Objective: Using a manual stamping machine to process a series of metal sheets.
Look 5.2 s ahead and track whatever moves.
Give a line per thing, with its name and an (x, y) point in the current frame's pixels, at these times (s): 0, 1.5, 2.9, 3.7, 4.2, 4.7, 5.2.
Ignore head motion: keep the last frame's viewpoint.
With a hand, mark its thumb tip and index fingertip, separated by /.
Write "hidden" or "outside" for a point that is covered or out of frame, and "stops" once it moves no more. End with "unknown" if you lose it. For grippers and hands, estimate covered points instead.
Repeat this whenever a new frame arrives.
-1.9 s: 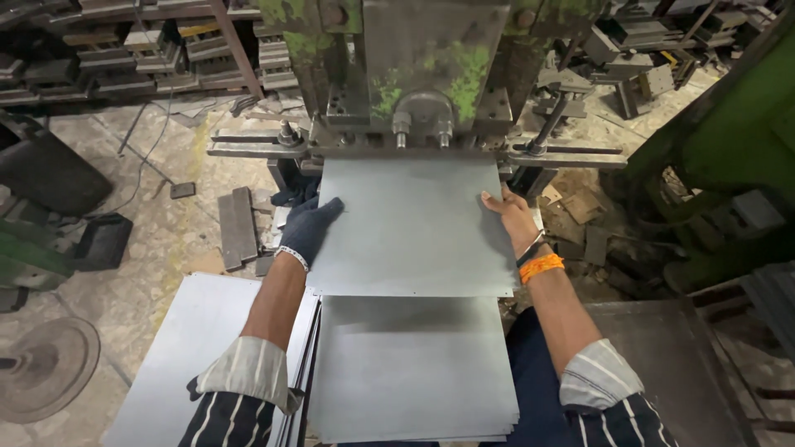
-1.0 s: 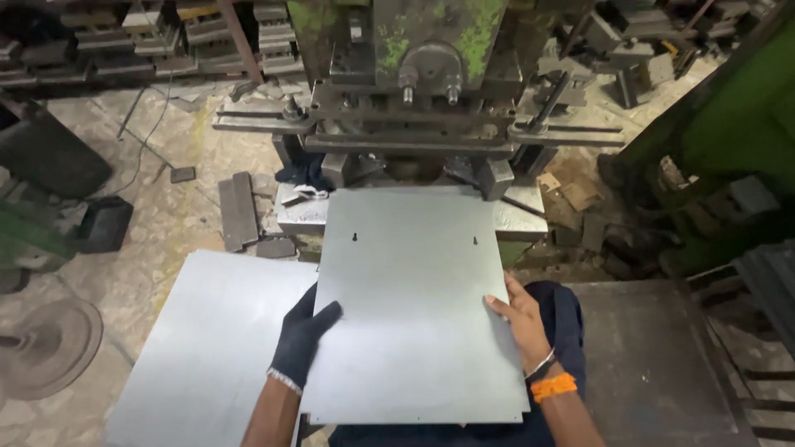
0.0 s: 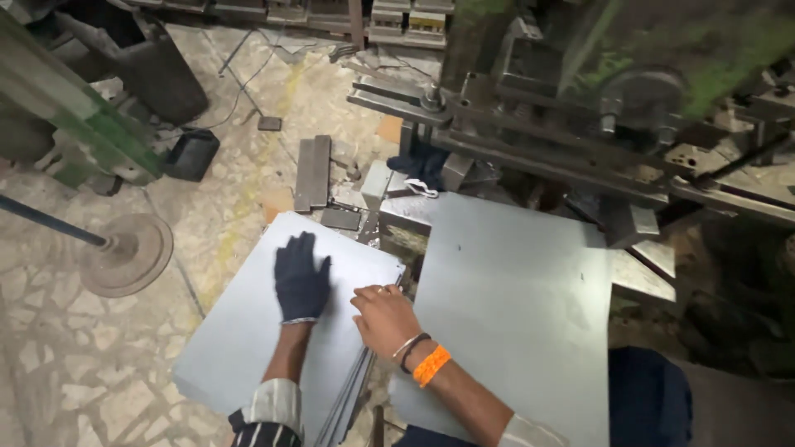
grey metal sheet: (291, 325) (526, 304) (569, 215) (563, 214) (558, 210) (525, 334) (526, 329)
left hand: (327, 256)/(310, 232) (408, 283)/(416, 269) (479, 181)/(463, 173) (479, 173)/(459, 168) (484, 172)/(462, 163) (437, 307)/(418, 278) (473, 285)/(434, 251)
right hand: (356, 318)/(353, 305) (624, 338)/(619, 309) (640, 226)/(642, 219) (631, 217)/(634, 218) (617, 207)/(623, 198) (593, 346)/(609, 320) (578, 326)/(612, 310)

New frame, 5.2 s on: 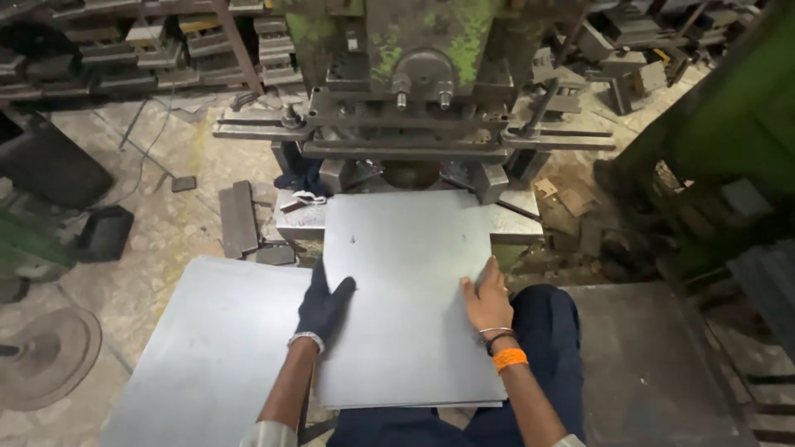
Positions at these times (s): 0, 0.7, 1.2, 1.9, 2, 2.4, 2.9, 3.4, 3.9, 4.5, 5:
grey metal sheet: (211, 355) (201, 347) (197, 346) (320, 260) (363, 252) (412, 210) (410, 172) (414, 164) (409, 166) (411, 176) (408, 277)
left hand: (358, 271)/(324, 254) (225, 282)/(198, 264) (141, 321)/(124, 344) (227, 265)/(237, 265) (270, 276)/(270, 268) (347, 216)/(332, 208) (349, 168)/(332, 161) (350, 174)/(338, 176) (350, 171)/(338, 171) (348, 174)/(333, 172) (332, 299)/(319, 275)
right hand: (466, 281)/(491, 259) (262, 321)/(261, 292) (263, 325)/(263, 301) (416, 244)/(416, 251) (458, 241)/(457, 241) (491, 209)/(497, 200) (479, 170)/(487, 166) (485, 168)/(491, 170) (483, 172)/(487, 172) (483, 168)/(490, 156) (480, 286)/(482, 261)

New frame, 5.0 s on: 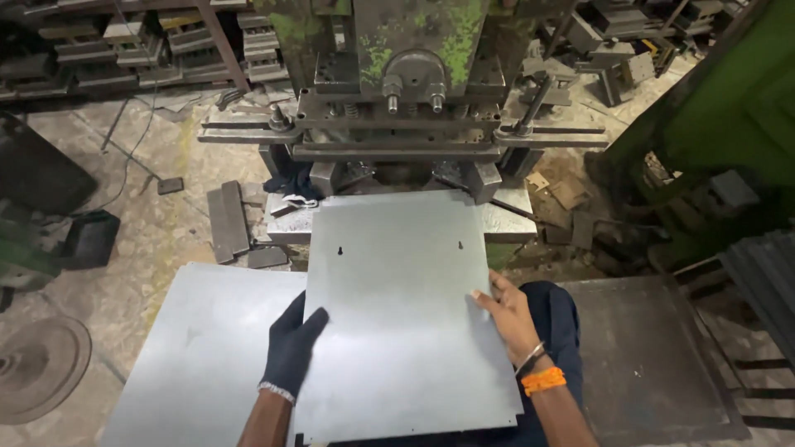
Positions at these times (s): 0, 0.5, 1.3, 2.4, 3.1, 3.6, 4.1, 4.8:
grey metal sheet: (402, 308) (389, 296) (412, 278) stops
grey metal sheet: (205, 360) (205, 360) (225, 357) (332, 295) (409, 207) (402, 188) stops
left hand: (323, 319)/(310, 292) (342, 263)/(312, 249) (192, 324)/(143, 328) (209, 312)/(213, 284) (339, 190)/(325, 188) (332, 167)/(321, 166) (338, 170)/(327, 171) (331, 169)/(323, 171)
right hand: (476, 299)/(478, 272) (463, 271)/(486, 258) (272, 340)/(266, 327) (415, 294)/(433, 273) (489, 184)/(488, 178) (474, 166)/(486, 172) (470, 164)/(480, 168) (479, 175)/(483, 177)

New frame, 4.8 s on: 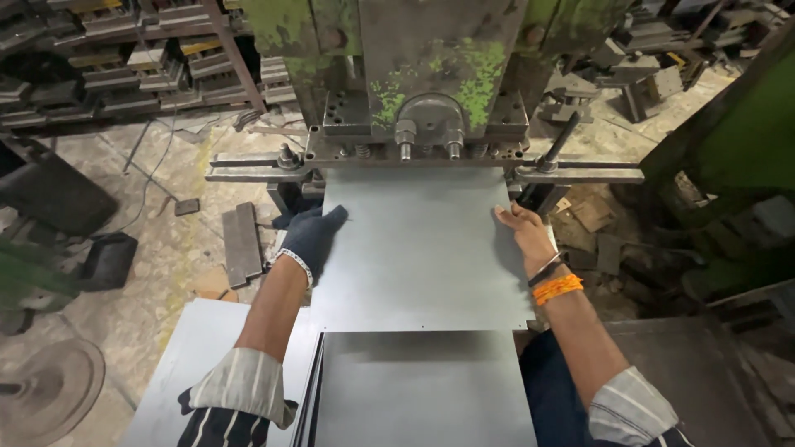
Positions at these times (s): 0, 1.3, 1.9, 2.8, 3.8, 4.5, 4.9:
grey metal sheet: (419, 228) (411, 338) (424, 336) stops
grey metal sheet: (219, 391) (219, 391) (219, 391) (215, 382) (406, 274) (418, 215) (420, 213)
left hand: (345, 211)/(337, 212) (337, 313)/(326, 298) (323, 283)/(317, 273) (145, 334)/(129, 358) (342, 273)/(332, 261) (356, 201)/(345, 203) (353, 197)/(343, 199)
right hand: (500, 211)/(504, 212) (492, 310)/(500, 295) (403, 287)/(421, 258) (276, 360)/(295, 328) (498, 256)/(493, 238) (495, 191)/(497, 190) (499, 188)/(502, 185)

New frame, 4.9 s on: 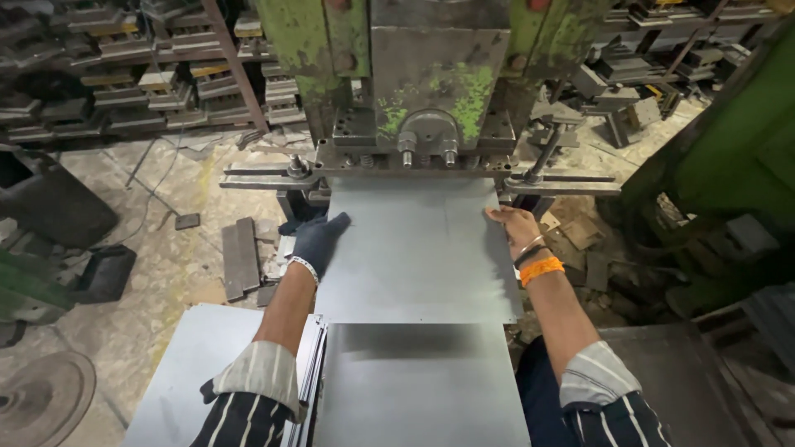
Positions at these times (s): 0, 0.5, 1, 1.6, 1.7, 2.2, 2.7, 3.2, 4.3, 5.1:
grey metal sheet: (416, 232) (414, 227) (415, 229) (416, 238) (423, 259) (418, 365) (406, 357) (414, 348) stops
grey metal sheet: (221, 392) (221, 392) (221, 392) (221, 392) (221, 392) (221, 392) (221, 392) (221, 392) (167, 372) (396, 340)
left hand: (352, 215)/(343, 217) (355, 214)/(343, 218) (352, 215)/(339, 218) (356, 219)/(340, 217) (342, 239)/(334, 231) (333, 338)/(318, 322) (355, 309)/(322, 293) (272, 318)/(259, 313) (71, 328)/(62, 355) (327, 340)/(319, 327)
right hand: (491, 211)/(494, 208) (485, 208)/(490, 209) (486, 210)/(491, 209) (483, 212)/(491, 206) (483, 231)/(488, 219) (481, 322)/(485, 304) (461, 319)/(496, 299) (300, 347)/(295, 328) (281, 335)/(286, 308) (478, 332)/(479, 307)

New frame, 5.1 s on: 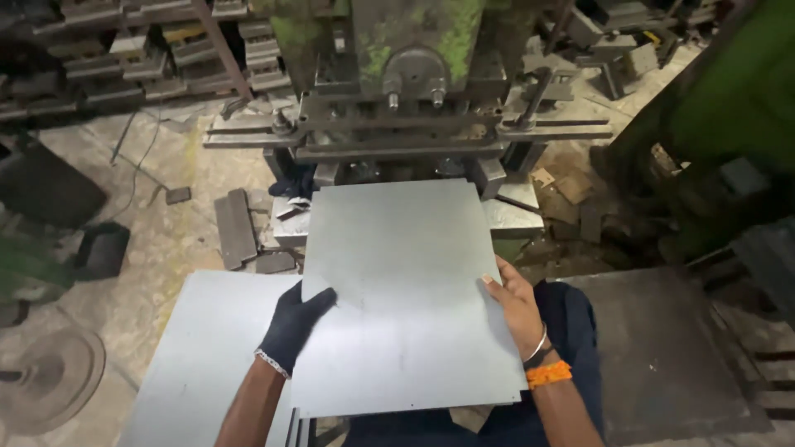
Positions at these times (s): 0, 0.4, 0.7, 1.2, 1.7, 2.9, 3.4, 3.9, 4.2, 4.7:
grey metal sheet: (404, 292) (415, 254) (409, 205) (409, 185) (408, 183) (400, 180) (401, 181) (403, 190) (404, 253) (405, 294)
left hand: (335, 294)/(325, 282) (351, 259)/(335, 246) (331, 214)/(329, 203) (356, 181)/(335, 181) (340, 175)/(327, 175) (348, 172)/(319, 177) (347, 171)/(326, 174) (352, 174)/(329, 176) (341, 256)/(320, 241) (326, 266)/(295, 253)
right hand: (486, 280)/(486, 256) (501, 242)/(500, 222) (488, 195)/(494, 197) (479, 173)/(482, 174) (475, 170)/(483, 176) (473, 167)/(473, 170) (473, 168)/(473, 170) (476, 175)/(479, 181) (484, 244)/(482, 228) (478, 276)/(509, 253)

